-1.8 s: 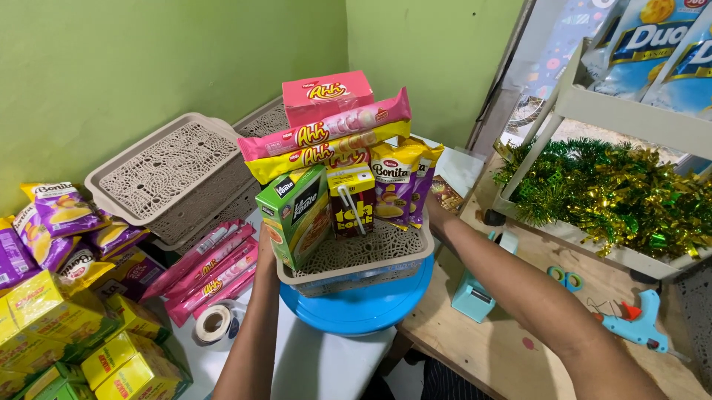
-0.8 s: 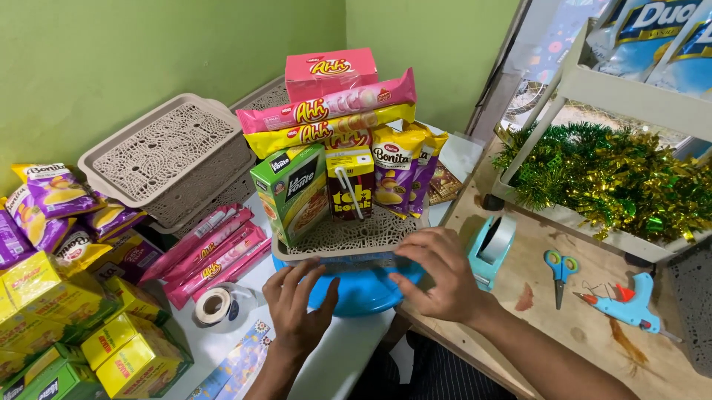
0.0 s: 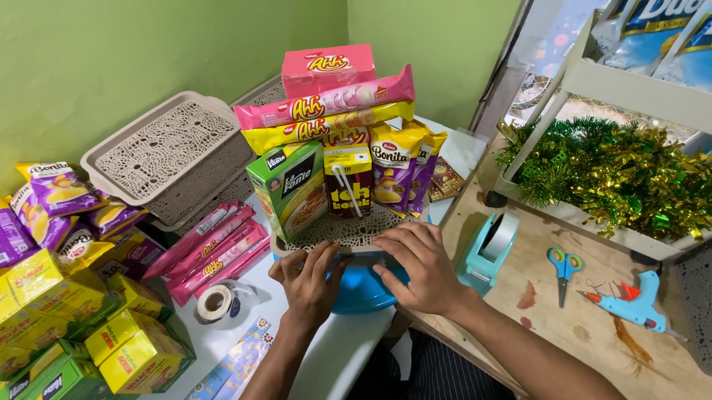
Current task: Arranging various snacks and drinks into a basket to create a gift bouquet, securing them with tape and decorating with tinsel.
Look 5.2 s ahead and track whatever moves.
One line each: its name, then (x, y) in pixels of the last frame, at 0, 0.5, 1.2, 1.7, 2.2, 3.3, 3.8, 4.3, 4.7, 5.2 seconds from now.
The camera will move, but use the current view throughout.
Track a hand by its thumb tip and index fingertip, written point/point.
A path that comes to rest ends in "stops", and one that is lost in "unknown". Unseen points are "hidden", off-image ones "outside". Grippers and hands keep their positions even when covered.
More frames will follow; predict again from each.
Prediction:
left hand: (345, 255)/(337, 242) (347, 258)/(337, 243) (345, 256)/(339, 241) (344, 257)/(337, 241) (345, 258)/(337, 244) (337, 265)/(312, 239) (313, 268)/(304, 255) (315, 276)/(317, 270) (291, 273)/(287, 269) (316, 290)/(298, 266)
right hand: (376, 264)/(372, 242) (377, 265)/(373, 243) (379, 267)/(374, 243) (378, 266)/(373, 243) (378, 268)/(373, 244) (404, 282)/(412, 264) (384, 312)/(384, 283) (397, 294)/(404, 271) (387, 312)/(384, 295) (387, 301)/(389, 261)

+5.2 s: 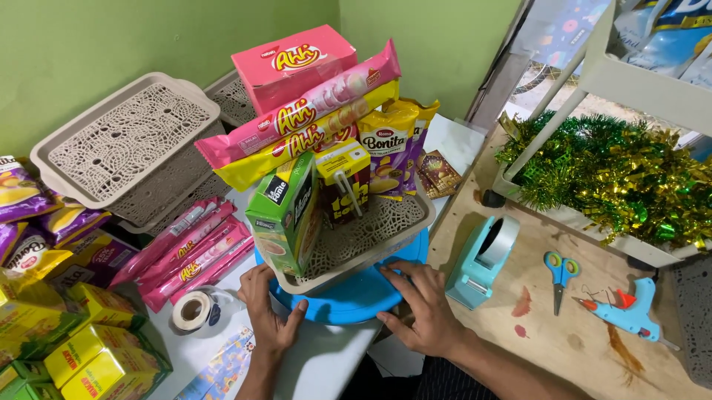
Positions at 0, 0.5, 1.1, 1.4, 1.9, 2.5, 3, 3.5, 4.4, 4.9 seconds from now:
left hand: (303, 302)/(283, 273) (310, 307)/(283, 266) (308, 296)/(292, 281) (300, 287)/(275, 274) (285, 287)/(268, 265) (297, 292)/(280, 262) (281, 284)/(266, 261) (279, 283)/(269, 263) (297, 285)/(281, 275) (300, 282)/(284, 275)
right hand: (380, 315)/(383, 270) (381, 302)/(391, 252) (389, 293)/(392, 258) (390, 296)/(395, 255) (381, 321)/(378, 278) (383, 307)/(393, 257) (386, 307)/(399, 261) stops

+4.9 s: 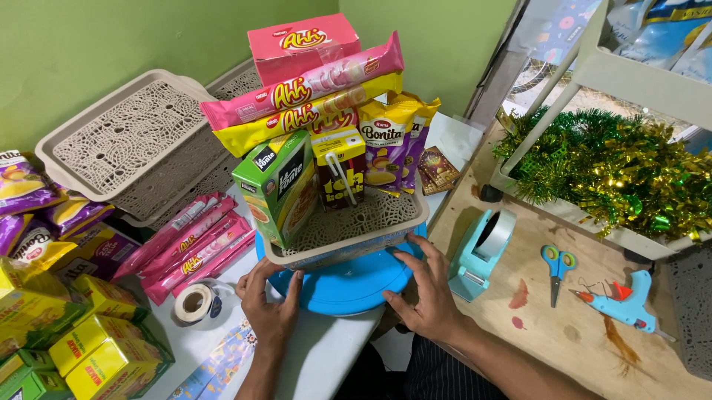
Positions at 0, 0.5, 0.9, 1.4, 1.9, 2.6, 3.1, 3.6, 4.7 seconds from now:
left hand: (300, 275)/(284, 268) (299, 272)/(284, 264) (295, 271)/(282, 259) (293, 270)/(281, 254) (292, 270)/(279, 254) (289, 272)/(279, 253) (292, 274)/(280, 252) (289, 275)/(281, 252) (237, 337)/(224, 325)
right hand: (387, 294)/(397, 254) (386, 292)/(393, 253) (385, 294)/(386, 258) (381, 299)/(377, 260) (358, 308)/(352, 266) (358, 353)/(343, 318) (359, 351)/(351, 304) (362, 359)/(355, 304) (361, 341)/(354, 306)

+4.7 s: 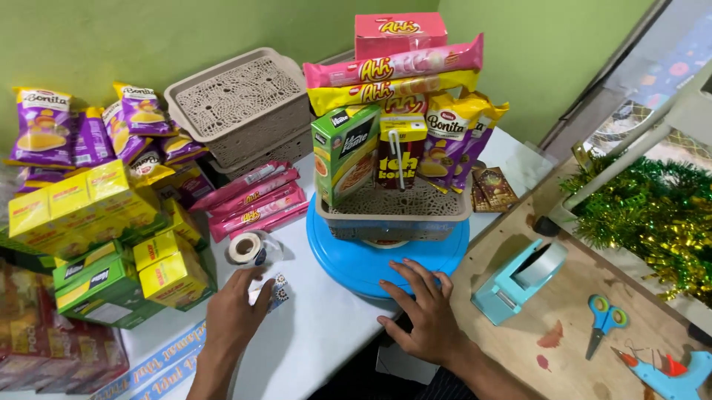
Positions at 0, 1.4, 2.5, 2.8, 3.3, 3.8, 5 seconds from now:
roll of thank-you stickers: (248, 250) (287, 284) (285, 281) (306, 284) (306, 283) (297, 283) (238, 270)
small round pale sticker: hidden hidden hidden hidden (307, 285) (286, 282) (313, 272)
left hand: (271, 285)/(262, 273) (281, 302)/(273, 290) (289, 293)/(279, 284) (300, 298)/(302, 287) (299, 290)/(301, 294) (281, 286)/(281, 282) (311, 267)/(303, 241)
right hand: (377, 318)/(379, 284) (318, 266)/(305, 235) (304, 303)/(312, 270) (307, 290)/(309, 278) (308, 299)/(303, 287) (298, 297)/(292, 289) (333, 275)/(332, 264)

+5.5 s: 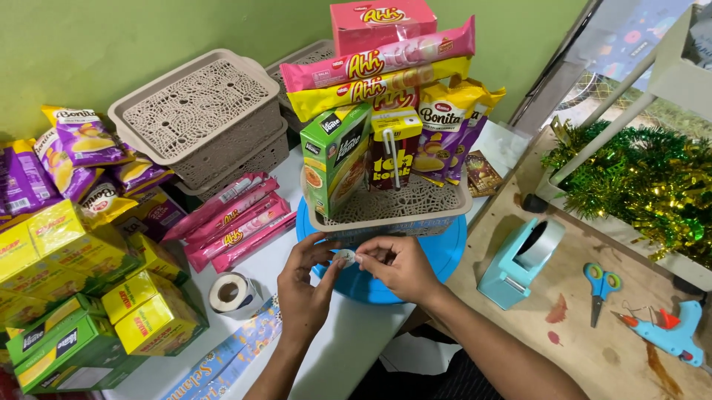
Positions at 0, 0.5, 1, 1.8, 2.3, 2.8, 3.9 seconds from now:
small round pale sticker: (345, 259) (342, 252) (339, 243) stops
left hand: (341, 259)/(324, 234) (335, 254)/(318, 247) (330, 248)/(313, 242) (333, 244)/(315, 236) (337, 245)/(312, 230) (330, 249)/(313, 225) (334, 260)/(306, 231)
right hand: (356, 256)/(354, 257) (352, 252)/(354, 252) (362, 248)/(365, 242) (394, 264)/(393, 258) (397, 265)/(395, 259) (402, 263)/(399, 258) (423, 246)/(429, 246)

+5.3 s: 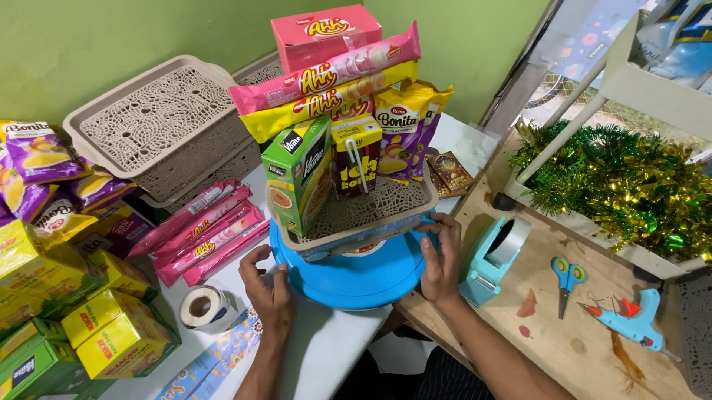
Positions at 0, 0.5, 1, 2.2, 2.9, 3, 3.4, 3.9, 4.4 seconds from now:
round blue turntable: (353, 266) (353, 265) (355, 264) (354, 262) (369, 263) (372, 262) (372, 261) (366, 263) (360, 264)
left hand: (282, 267)/(267, 248) (284, 270)/(261, 240) (283, 265)/(261, 236) (286, 257)/(263, 237) (266, 253)/(270, 248) (267, 253)/(271, 248) (268, 255)/(275, 249) (267, 252)/(267, 235) (268, 249)/(266, 235)
right hand: (427, 238)/(418, 230) (422, 240)/(423, 223) (420, 241)/(427, 217) stops

